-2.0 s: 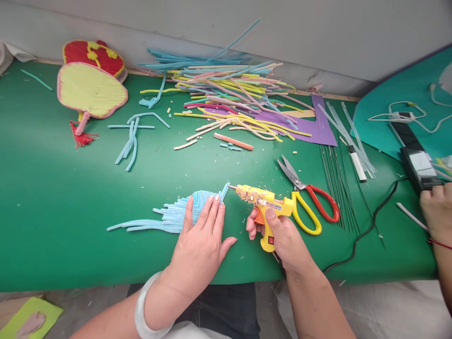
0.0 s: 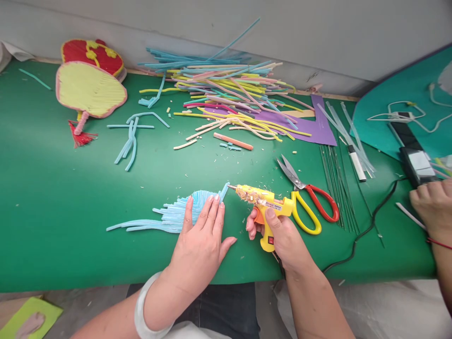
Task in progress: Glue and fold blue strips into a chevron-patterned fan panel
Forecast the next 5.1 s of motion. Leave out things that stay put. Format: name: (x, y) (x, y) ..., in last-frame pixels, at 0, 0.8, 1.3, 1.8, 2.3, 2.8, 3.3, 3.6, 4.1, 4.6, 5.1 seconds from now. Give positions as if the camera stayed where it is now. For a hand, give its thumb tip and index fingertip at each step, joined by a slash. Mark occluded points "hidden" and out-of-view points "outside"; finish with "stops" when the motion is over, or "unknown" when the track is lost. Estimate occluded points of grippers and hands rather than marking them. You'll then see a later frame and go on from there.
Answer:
yellow hot glue gun: (266, 203) (266, 204) (266, 203) (266, 205) (251, 230) (240, 232) stops
left hand: (237, 235)/(225, 206) (237, 235)/(226, 206) (235, 234)/(231, 205) (177, 228)/(184, 214) (185, 236)/(191, 220) (194, 225)/(198, 215) stops
right hand: (265, 205)/(249, 219) (265, 205)/(249, 218) (265, 206)/(249, 219) (265, 207)/(250, 219) (244, 239)/(236, 251) (229, 243)/(229, 261) (228, 242)/(230, 260) (230, 243)/(232, 262) (228, 241)/(233, 262) (233, 242)/(238, 263) (229, 242)/(235, 262)

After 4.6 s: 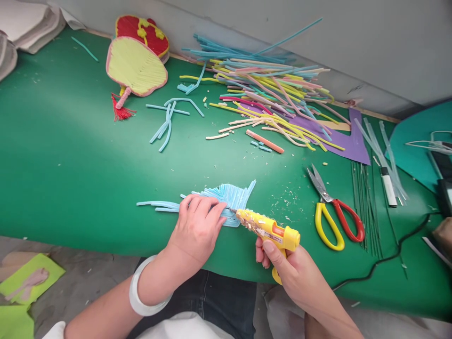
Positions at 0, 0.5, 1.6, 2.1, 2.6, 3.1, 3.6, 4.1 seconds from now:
yellow hot glue gun: (270, 231) (268, 230) (267, 230) (268, 229) (273, 230) (278, 225) stops
left hand: (221, 214)/(226, 207) (221, 214)/(226, 206) (221, 214)/(226, 206) (221, 214)/(226, 206) (223, 215)/(226, 206) (234, 221)/(227, 209) stops
right hand: (262, 239)/(258, 261) (258, 238)/(256, 259) (257, 237)/(260, 263) (257, 238)/(262, 264) (263, 238)/(260, 261) (273, 232)/(264, 251) (275, 230)/(264, 248) (274, 233)/(262, 251)

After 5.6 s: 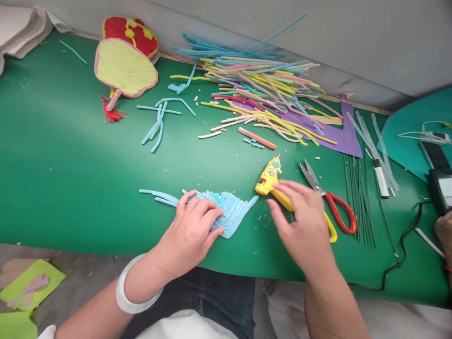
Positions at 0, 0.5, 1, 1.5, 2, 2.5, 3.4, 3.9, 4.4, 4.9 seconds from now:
left hand: (219, 224)/(222, 216) (217, 220)/(221, 218) (217, 218)/(220, 217) (216, 217)/(220, 217) (213, 216)/(219, 218) (211, 216)/(220, 218) (210, 215)/(219, 219) (214, 217)/(221, 217) stops
right hand: (268, 203)/(268, 189) (234, 220)/(229, 218) stops

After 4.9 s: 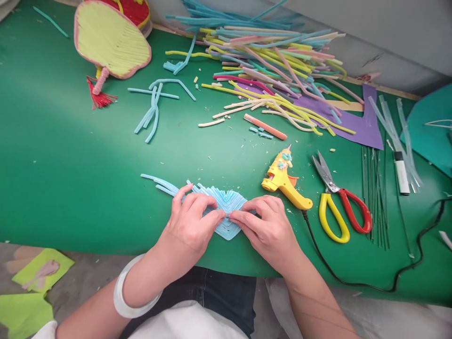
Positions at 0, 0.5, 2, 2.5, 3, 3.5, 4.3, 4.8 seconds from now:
left hand: (216, 215)/(222, 216) (207, 213)/(220, 209) (222, 248)/(225, 217) (221, 247)/(227, 218) (207, 263)/(212, 238) (219, 270)/(218, 236) (201, 247)/(194, 215) (202, 243)/(193, 210)
right hand: (237, 216)/(231, 215) (263, 235)/(257, 230) (221, 268)/(220, 241) (225, 265)/(219, 243) (230, 268)/(229, 245) (226, 263)/(223, 242) stops

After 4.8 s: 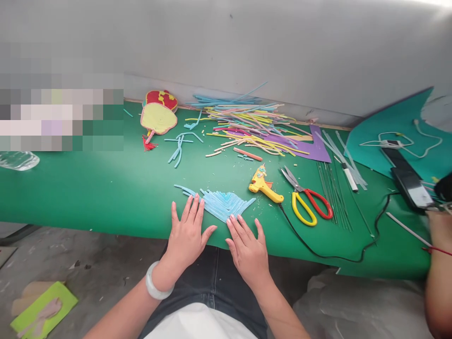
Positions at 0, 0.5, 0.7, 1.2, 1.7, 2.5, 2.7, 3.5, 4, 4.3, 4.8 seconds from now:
blue pipe cleaner strip: (198, 118) (198, 118) (198, 118) (198, 118) (198, 118) (198, 118) (198, 118) (198, 116) (204, 215) (231, 239) (238, 233)
left hand: (213, 224)/(207, 199) (224, 236)/(225, 215) (223, 234)/(224, 215) (215, 221)/(218, 205) (220, 227)/(227, 214) (218, 228)/(225, 215) (205, 205)/(207, 199) (195, 123)/(189, 118) (194, 211)/(199, 214) (197, 240)/(209, 242) (211, 249)/(210, 250)
right hand: (229, 237)/(226, 220) (229, 237)/(231, 218) (225, 239)/(226, 219) (260, 207)/(257, 205) (254, 192)/(253, 197) (251, 206)/(255, 198) (242, 209)/(250, 194) (241, 210)/(250, 194) (243, 233)/(238, 226) (227, 240)/(222, 244) (233, 232)/(232, 241)

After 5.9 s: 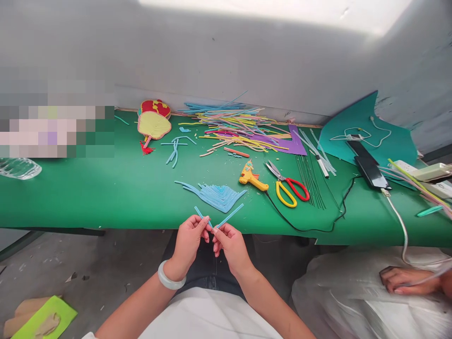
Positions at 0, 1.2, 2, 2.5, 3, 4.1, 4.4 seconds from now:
blue pipe cleaner strip: (218, 226) (220, 217) (227, 214) (227, 214) (226, 214) (229, 207) (229, 207)
left hand: (211, 216)/(206, 226) (217, 228)/(224, 216) (222, 234)/(225, 220) (223, 235)/(225, 220) (223, 235)/(224, 217) (228, 233)/(227, 213) (228, 233)/(226, 214)
right hand: (211, 227)/(214, 235) (217, 214)/(219, 226) (230, 223)/(225, 216) (227, 226)/(224, 215) (226, 226)/(225, 210) (233, 215)/(222, 203) (230, 217)/(220, 206)

